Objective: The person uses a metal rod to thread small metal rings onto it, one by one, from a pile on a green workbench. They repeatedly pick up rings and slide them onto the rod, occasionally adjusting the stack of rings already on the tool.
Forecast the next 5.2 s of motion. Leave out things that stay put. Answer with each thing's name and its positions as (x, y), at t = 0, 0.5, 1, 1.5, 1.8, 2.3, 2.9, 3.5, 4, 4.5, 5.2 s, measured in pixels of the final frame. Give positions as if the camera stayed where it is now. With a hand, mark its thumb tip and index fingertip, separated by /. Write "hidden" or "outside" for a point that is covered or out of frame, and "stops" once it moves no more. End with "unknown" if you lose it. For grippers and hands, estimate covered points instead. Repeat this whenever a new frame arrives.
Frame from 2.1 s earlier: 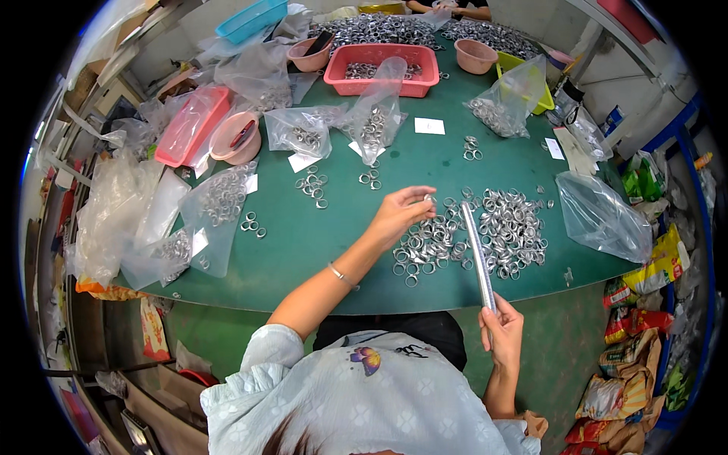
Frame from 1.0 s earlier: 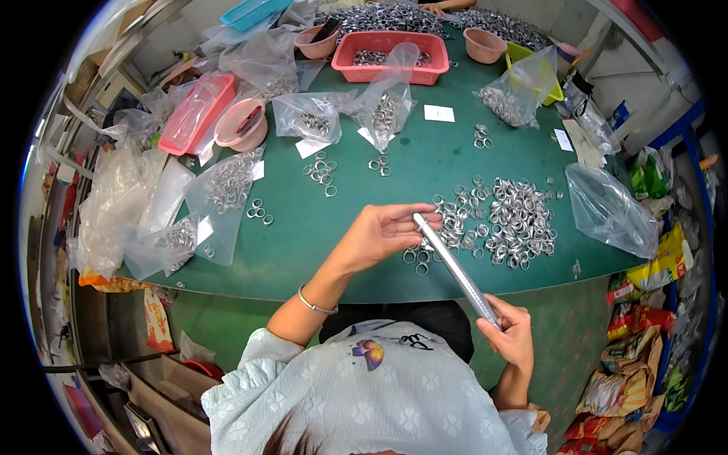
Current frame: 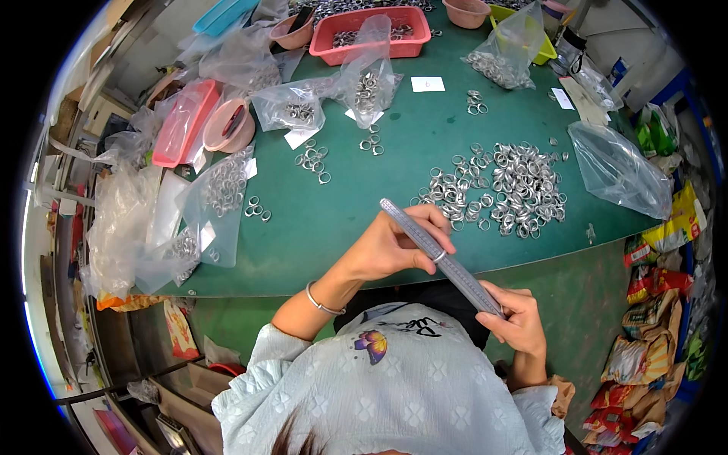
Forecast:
tapered metal rod: (444, 260) (446, 266) (454, 265) (456, 264) (450, 257) (435, 262) (457, 240) (502, 229) (492, 228) (484, 231) (458, 238)
silver ring: (439, 257) (445, 268) (436, 237) (429, 226) (428, 224) (338, 204) (266, 224) stops
silver ring: hidden hidden hidden hidden hidden hidden hidden (438, 169) (413, 162) (412, 183) (419, 175)
left hand: (438, 279)/(450, 252) (442, 292)/(454, 261) (428, 249)/(447, 237) (419, 231)/(436, 230) (426, 233)/(439, 226) (346, 211)/(352, 200) (276, 221)/(260, 213) (434, 178)/(444, 167) (414, 164)/(418, 156) (418, 188)/(420, 179) (420, 174)/(421, 169)
right hand: (477, 316)/(475, 281) (470, 312)/(470, 278) (479, 331)/(458, 291) (484, 318)/(452, 286) (477, 315)/(452, 280) (462, 299)/(454, 287) (470, 282)/(463, 272) (496, 277)/(496, 260) (489, 277)/(487, 261) (481, 276)/(481, 259) (467, 291)/(466, 264)

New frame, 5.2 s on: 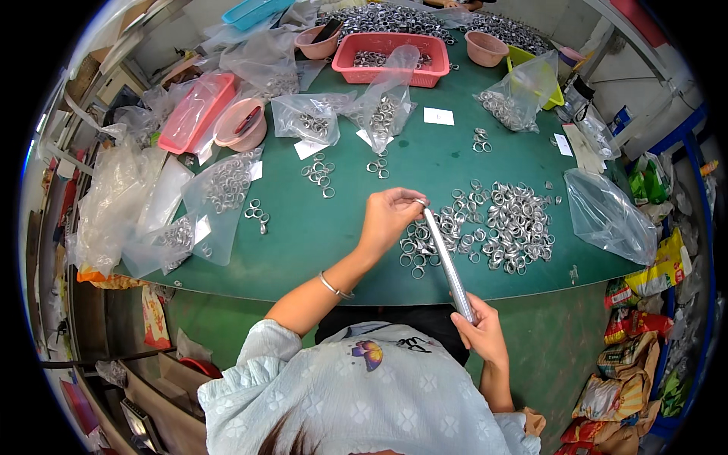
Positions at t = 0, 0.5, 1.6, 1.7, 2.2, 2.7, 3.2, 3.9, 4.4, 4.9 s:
tapered metal rod: (449, 267) (451, 272) (446, 287) (450, 288) (446, 283) (433, 278) (430, 278) (439, 280) (441, 280) (454, 274)
silver ring: (421, 204) (432, 230) (444, 266) (445, 261) (439, 257) (313, 216) (314, 221) (324, 224) (368, 195) (375, 183)
left hand: (422, 203)/(423, 198) (429, 229)/(438, 222) (433, 271)/(446, 261) (431, 268)/(447, 259) (431, 260)/(442, 256) (320, 214)/(332, 210) (320, 221)/(324, 215) (334, 231)/(329, 218) (375, 202)/(369, 189) (332, 213)/(318, 200)
right hand: (452, 318)/(454, 292) (457, 322)/(459, 295) (466, 337)/(454, 304) (470, 334)/(454, 303) (463, 328)/(445, 299) (445, 318)/(436, 302) (441, 312)/(433, 298) (444, 313)/(439, 298) (446, 314)/(441, 298) (452, 312)/(449, 291)

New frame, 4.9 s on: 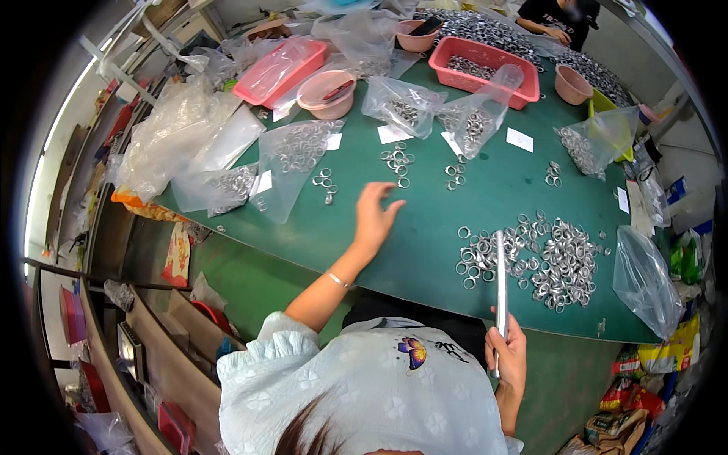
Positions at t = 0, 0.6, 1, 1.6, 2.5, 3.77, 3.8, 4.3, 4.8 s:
tapered metal rod: (502, 293) (470, 286) (463, 299) (464, 304) (463, 307) (467, 298) (467, 297) (467, 288) (467, 284)
silver ring: (329, 200) (366, 212) (427, 253) (470, 302) (471, 307) (470, 296) (469, 296) (466, 280) (467, 279)
left hand: (400, 204)/(391, 187) (369, 221)/(366, 205) (424, 266)/(435, 246) (462, 318)/(481, 287) (463, 327)/(479, 301) (469, 310)/(477, 293) (468, 308)/(477, 292) (464, 286)/(472, 276) (464, 285)/(473, 272)
right hand: (491, 329)/(492, 309) (470, 338)/(471, 309) (475, 348)/(474, 316) (481, 360)/(479, 322) (482, 364)/(478, 324) (477, 349)/(473, 315) (477, 349)/(473, 314) (473, 339)/(473, 311) (474, 336)/(479, 309)

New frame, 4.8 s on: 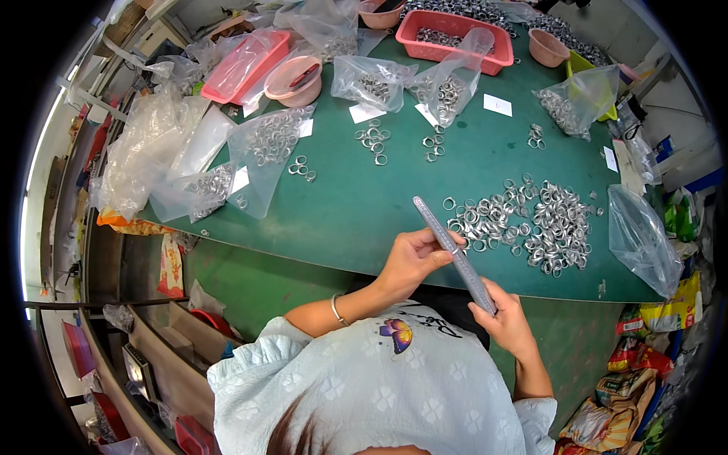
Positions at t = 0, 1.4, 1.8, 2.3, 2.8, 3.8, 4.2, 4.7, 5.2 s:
tapered metal rod: (457, 257) (500, 243) (503, 248) (495, 248) (452, 256) (436, 274) (436, 274) (451, 262) (461, 253)
silver ring: (455, 251) (421, 168) (422, 157) (423, 164) stops
silver ring: (309, 175) (309, 175) (309, 175) (306, 170) (355, 188) (448, 281) (448, 281) (356, 192) (298, 183)
left hand: (453, 258)/(462, 244) (422, 177)/(420, 167) (429, 176)/(426, 153) (336, 175)/(325, 162) (364, 196)/(362, 178) (444, 301)/(452, 274) (442, 301)/(450, 275) (361, 200)/(362, 187) (310, 179)/(305, 168)
right hand: (471, 310)/(473, 281) (496, 288)/(493, 275) (495, 288)/(494, 275) (489, 291)/(486, 278) (464, 305)/(461, 286) (463, 326)/(454, 293) (462, 324)/(453, 293) (469, 308)/(461, 288) (472, 297)/(465, 280)

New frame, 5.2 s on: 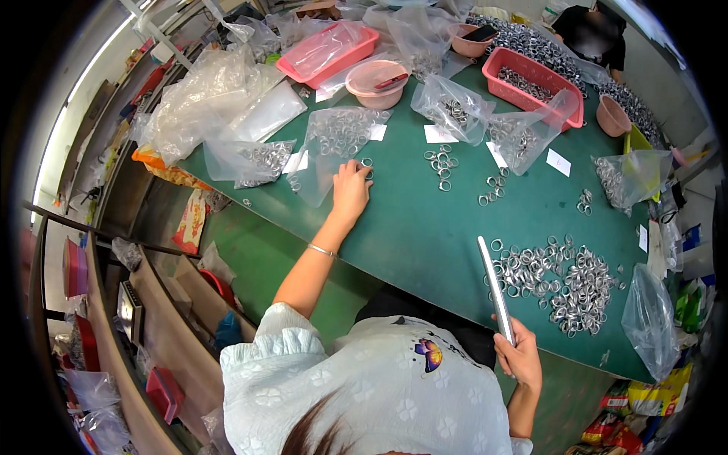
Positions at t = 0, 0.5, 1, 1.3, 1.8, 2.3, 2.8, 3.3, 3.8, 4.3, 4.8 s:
tapered metal rod: (497, 293) (482, 292) (477, 300) (475, 305) (468, 314) (472, 306) (473, 309) (471, 314) (473, 308) (464, 320) (464, 317)
silver ring: (367, 174) (451, 236) (487, 299) (490, 305) (485, 314) (489, 306) (489, 312) (488, 318) (490, 312) (482, 326) (481, 322)
left hand: (370, 182)/(369, 170) (443, 240)/(457, 225) (477, 316)/(490, 295) (477, 321)/(493, 300) (472, 332)/(488, 306) (477, 318)/(490, 298) (477, 323)/(491, 303) (477, 332)/(492, 312) (481, 330)/(497, 302) (470, 345)/(487, 324) (471, 342)/(483, 320)
right hand: (496, 337)/(494, 319) (488, 340)/(484, 319) (487, 351)/(483, 325) (486, 358)/(485, 328) (485, 365)/(482, 333) (485, 361)/(485, 329) (486, 367)/(475, 341) (484, 367)/(484, 334) (483, 360)/(484, 327) (478, 371)/(473, 340) (476, 361)/(472, 330)

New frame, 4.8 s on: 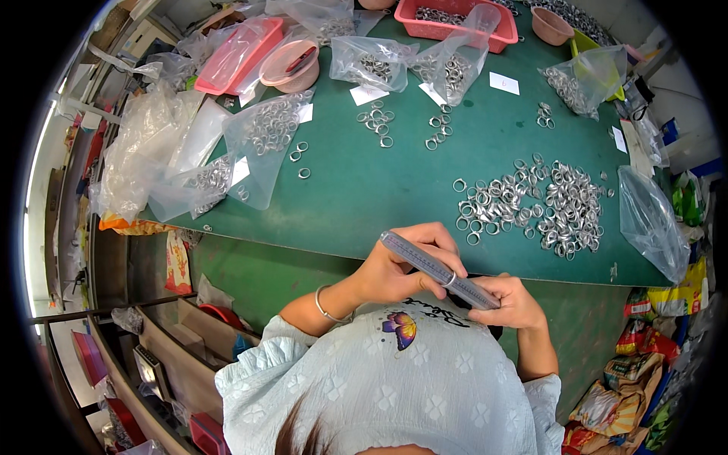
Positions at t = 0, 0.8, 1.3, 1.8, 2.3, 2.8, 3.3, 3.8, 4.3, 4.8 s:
tapered metal rod: (441, 273) (447, 245) (467, 240) (446, 249) (443, 257) (447, 240) (480, 235) (499, 231) (470, 239) (462, 252)
silver ring: (450, 279) (444, 244) (364, 188) (440, 248) (446, 258) (434, 227) (414, 155) (426, 151) stops
silver ring: (303, 147) (303, 147) (303, 147) (303, 147) (303, 147) (303, 147) (303, 147) (303, 147) (359, 146) (426, 218)
left hand: (447, 303)/(456, 274) (446, 257)/(453, 237) (358, 191)/(381, 175) (441, 260)/(449, 238) (449, 277)/(456, 251) (421, 219)/(430, 206) (420, 165)/(415, 151) (337, 151)/(332, 133) (357, 158)/(357, 138) (419, 229)/(429, 204)
right hand: (469, 316)/(454, 284) (470, 300)/(460, 270) (483, 296)/(473, 273) (471, 300)/(464, 272) (470, 309)/(463, 276) (469, 295)/(465, 266) (488, 285)/(483, 264) (500, 277)/(495, 261) (481, 288)/(475, 267) (481, 299)/(474, 277)

